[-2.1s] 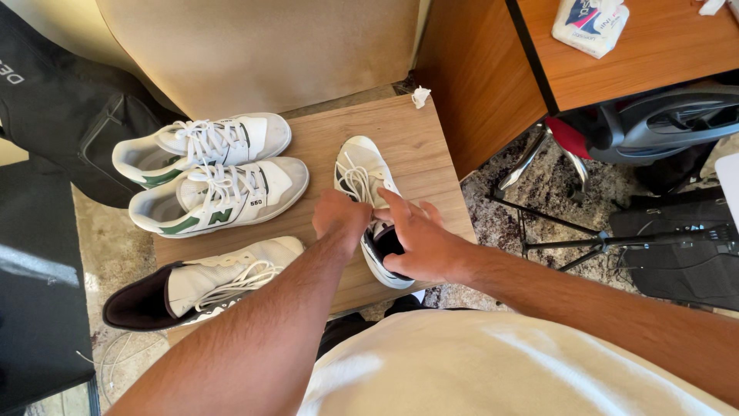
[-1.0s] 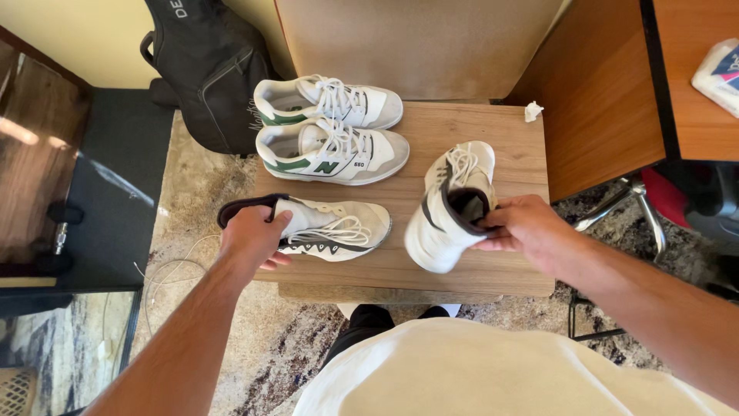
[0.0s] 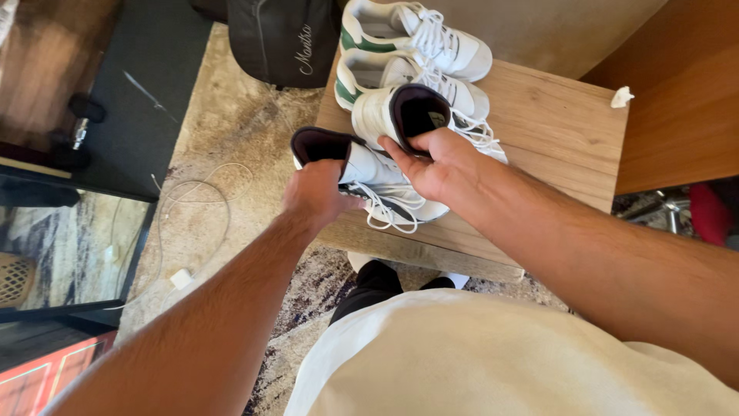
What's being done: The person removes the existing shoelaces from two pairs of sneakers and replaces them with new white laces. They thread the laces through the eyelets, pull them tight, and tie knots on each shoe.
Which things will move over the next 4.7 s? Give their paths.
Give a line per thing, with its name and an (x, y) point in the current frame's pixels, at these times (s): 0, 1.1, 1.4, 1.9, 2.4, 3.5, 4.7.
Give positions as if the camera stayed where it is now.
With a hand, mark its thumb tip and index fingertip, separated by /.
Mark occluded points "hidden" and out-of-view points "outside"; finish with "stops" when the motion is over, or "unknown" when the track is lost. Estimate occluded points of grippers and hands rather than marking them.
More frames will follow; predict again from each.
white high-top sneaker with dark lining: (425, 125) (400, 162) stops
white high-top sneaker with dark lining: (367, 181) (361, 195) (374, 180) (377, 175) (375, 188) (377, 204) (387, 218)
left hand: (367, 207)/(343, 178) (365, 207)/(346, 201) (371, 195)/(352, 186) (376, 188)/(358, 181) (375, 206)/(346, 182) (377, 218)/(378, 217) (374, 223)/(379, 218)
right hand: (409, 138)/(401, 136) (397, 175)/(405, 165) (379, 234)/(418, 174) (376, 220)/(406, 199) (400, 207)/(402, 202) (415, 227)/(406, 214) (431, 240)/(429, 215)

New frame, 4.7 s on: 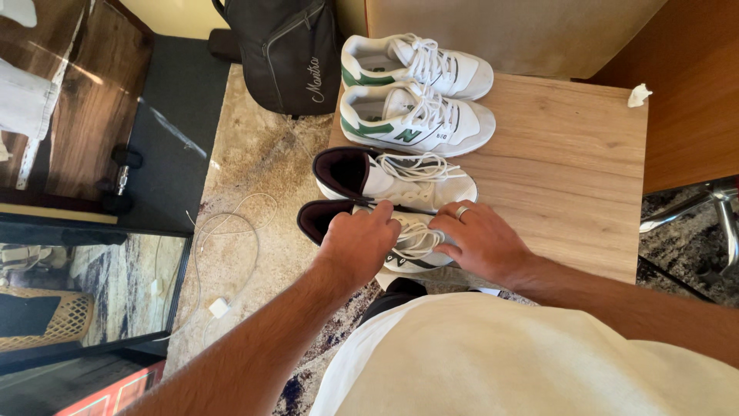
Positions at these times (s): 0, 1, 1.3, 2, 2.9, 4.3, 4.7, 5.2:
white high-top sneaker with dark lining: (390, 237) (665, 263) stops
white and green New Balance sneaker: (417, 121) (419, 119) (419, 121) (597, 117) (570, 186) (594, 199) (606, 193) (583, 197)
white shoelace: (430, 110) (430, 110) (430, 110) (568, 88) (545, 170) (571, 175) (597, 163) (581, 173)
left hand: (378, 242)/(383, 236) (398, 124)/(367, 119) (408, 117)/(388, 109) (551, 90)/(526, 103) (535, 192)/(532, 195) (576, 188)/(566, 181) (574, 187)/(566, 183) (569, 184)/(555, 180)
right hand: (438, 253)/(433, 228) (573, 302)/(593, 286) (561, 325)/(580, 313) (577, 223)/(592, 190) (568, 232)/(587, 193) (577, 173)/(578, 169) (617, 134)/(613, 137) (583, 202)/(588, 182)

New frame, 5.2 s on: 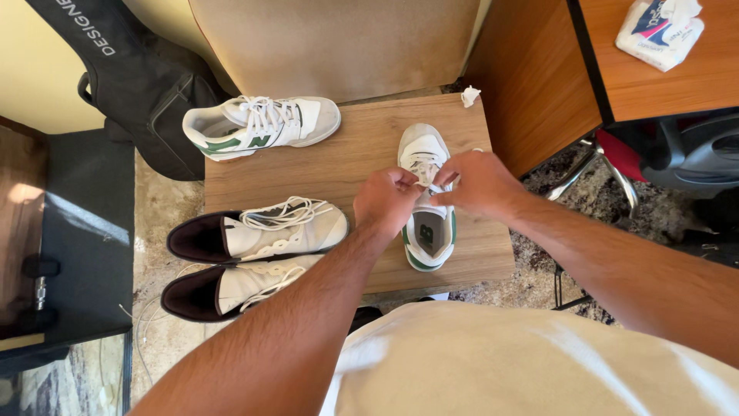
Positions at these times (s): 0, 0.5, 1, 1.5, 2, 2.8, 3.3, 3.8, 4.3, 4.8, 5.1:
white and green New Balance sneaker: (426, 199) (430, 202) (430, 202) (429, 198) (420, 205) (409, 200) (406, 208) (407, 212) (406, 214) (406, 178) (415, 178)
white shoelace: (426, 177) (429, 179) (431, 184) (422, 179) (413, 183) (400, 177) (413, 191) (412, 195) (412, 195) (388, 153) (431, 115)
left hand: (422, 188)/(415, 186) (364, 152)/(373, 159) (336, 138)/(337, 146) (410, 212)/(404, 219) (403, 213)/(397, 220) (396, 214)/(390, 217) (385, 224)/(381, 229) (394, 228)/(383, 232) (389, 221)/(382, 226) (404, 196)/(375, 200) (436, 150)/(410, 147)
right hand: (436, 201)/(440, 182) (503, 137)/(498, 139) (554, 102)/(552, 103) (412, 199)/(421, 206) (413, 195)/(413, 204) (401, 211)/(401, 204) (469, 190)/(477, 193) (486, 197)/(496, 178) (425, 249)/(455, 253) (463, 199)/(463, 174) (483, 188)/(479, 151)

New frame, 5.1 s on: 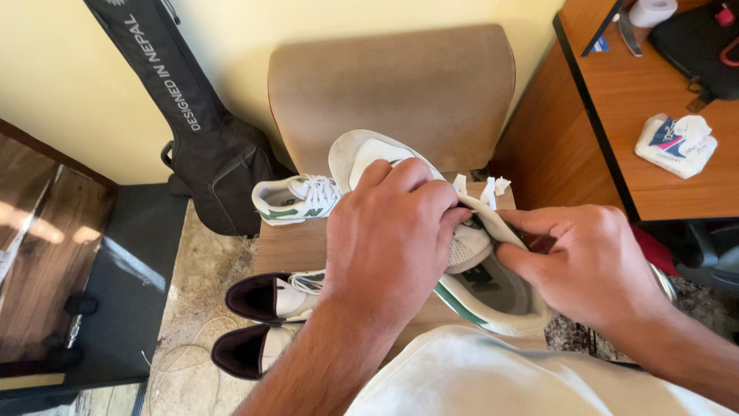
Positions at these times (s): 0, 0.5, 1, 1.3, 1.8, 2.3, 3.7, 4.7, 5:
white and green New Balance sneaker: (448, 237) (467, 222) (470, 214) (469, 217) (452, 201) (447, 227) (478, 162) (455, 169) (458, 198)
white shoelace: (464, 188) (488, 162) (482, 137) (500, 153) (424, 158) (407, 153) (446, 94) (448, 92) (445, 104)
left hand: (469, 217)/(448, 213) (484, 183)/(460, 186) (503, 173)/(448, 168) (492, 176)/(466, 179) (409, 232)/(401, 231) (454, 219)/(379, 200) outside/(209, 36) (438, 111)/(407, 175) (435, 127)/(401, 194)
right hand: (505, 250)/(501, 218) (517, 214)/(511, 180) (532, 205)/(518, 161) (525, 212)/(508, 165) (522, 206)/(505, 164) (509, 218)/(492, 172) (544, 184)/(529, 134) (494, 203)/(465, 176) (491, 177)/(482, 159)

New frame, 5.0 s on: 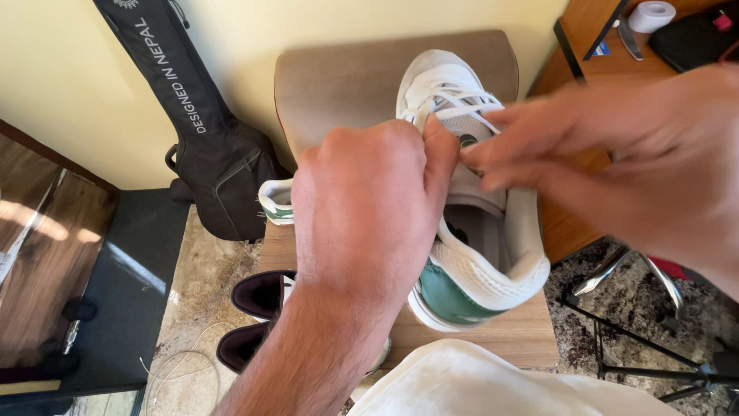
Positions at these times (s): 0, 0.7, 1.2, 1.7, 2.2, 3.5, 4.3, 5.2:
white and green New Balance sneaker: (464, 191) (462, 186) (449, 183) (442, 180) (471, 186) (465, 179) (451, 148) (497, 203)
white shoelace: (453, 102) (461, 111) (444, 103) (459, 104) (485, 102) (464, 94) (416, 50) (455, 117)
left hand: (443, 122)/(409, 187) (431, 123)/(399, 188) (424, 116)/(387, 180) (414, 114)/(379, 183) (455, 121)/(407, 183) (433, 106)/(400, 178) (416, 81)/(387, 159) (455, 106)/(464, 102)
right hand: (496, 170)/(488, 151) (513, 116)/(523, 94) (474, 135)/(479, 86) (536, 115)/(549, 93) (455, 124)/(456, 75) (502, 114)/(511, 89) (484, 90)/(497, 87) (510, 114)/(514, 109)

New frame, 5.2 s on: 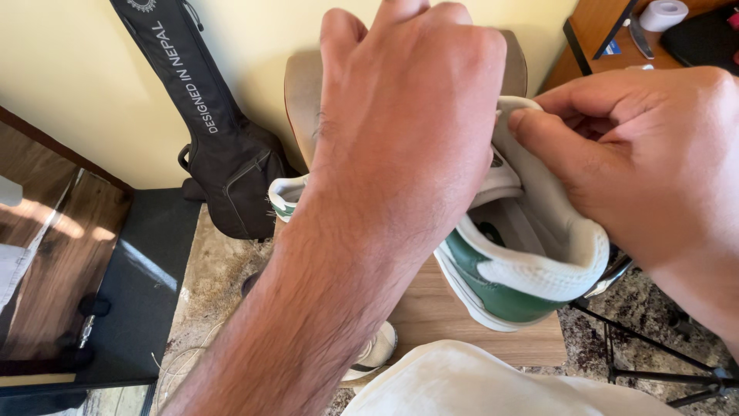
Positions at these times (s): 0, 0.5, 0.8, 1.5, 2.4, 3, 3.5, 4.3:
white and green New Balance sneaker: (502, 202) (504, 213) (498, 212) (493, 216) (497, 210) (517, 175) (503, 168) (456, 227)
white shoelace: (460, 117) (482, 154) (492, 178) (426, 159) (433, 159) (394, 141) (465, 76) (478, 146)
left hand: (461, 106)/(470, 102) (495, 196)/(454, 169) (506, 166)/(474, 157) (434, 204)/(377, 218) (422, 209)/(419, 201) (196, 95)/(200, 98) (459, 125)/(397, 205) (428, 164)/(391, 196)
right hand: (516, 114)/(521, 109) (534, 150)/(538, 138) (525, 141)/(517, 135) (515, 154)/(517, 141) (528, 143)/(522, 135) (572, 113)/(565, 110) (563, 114)/(552, 115) (455, 165)/(455, 149)

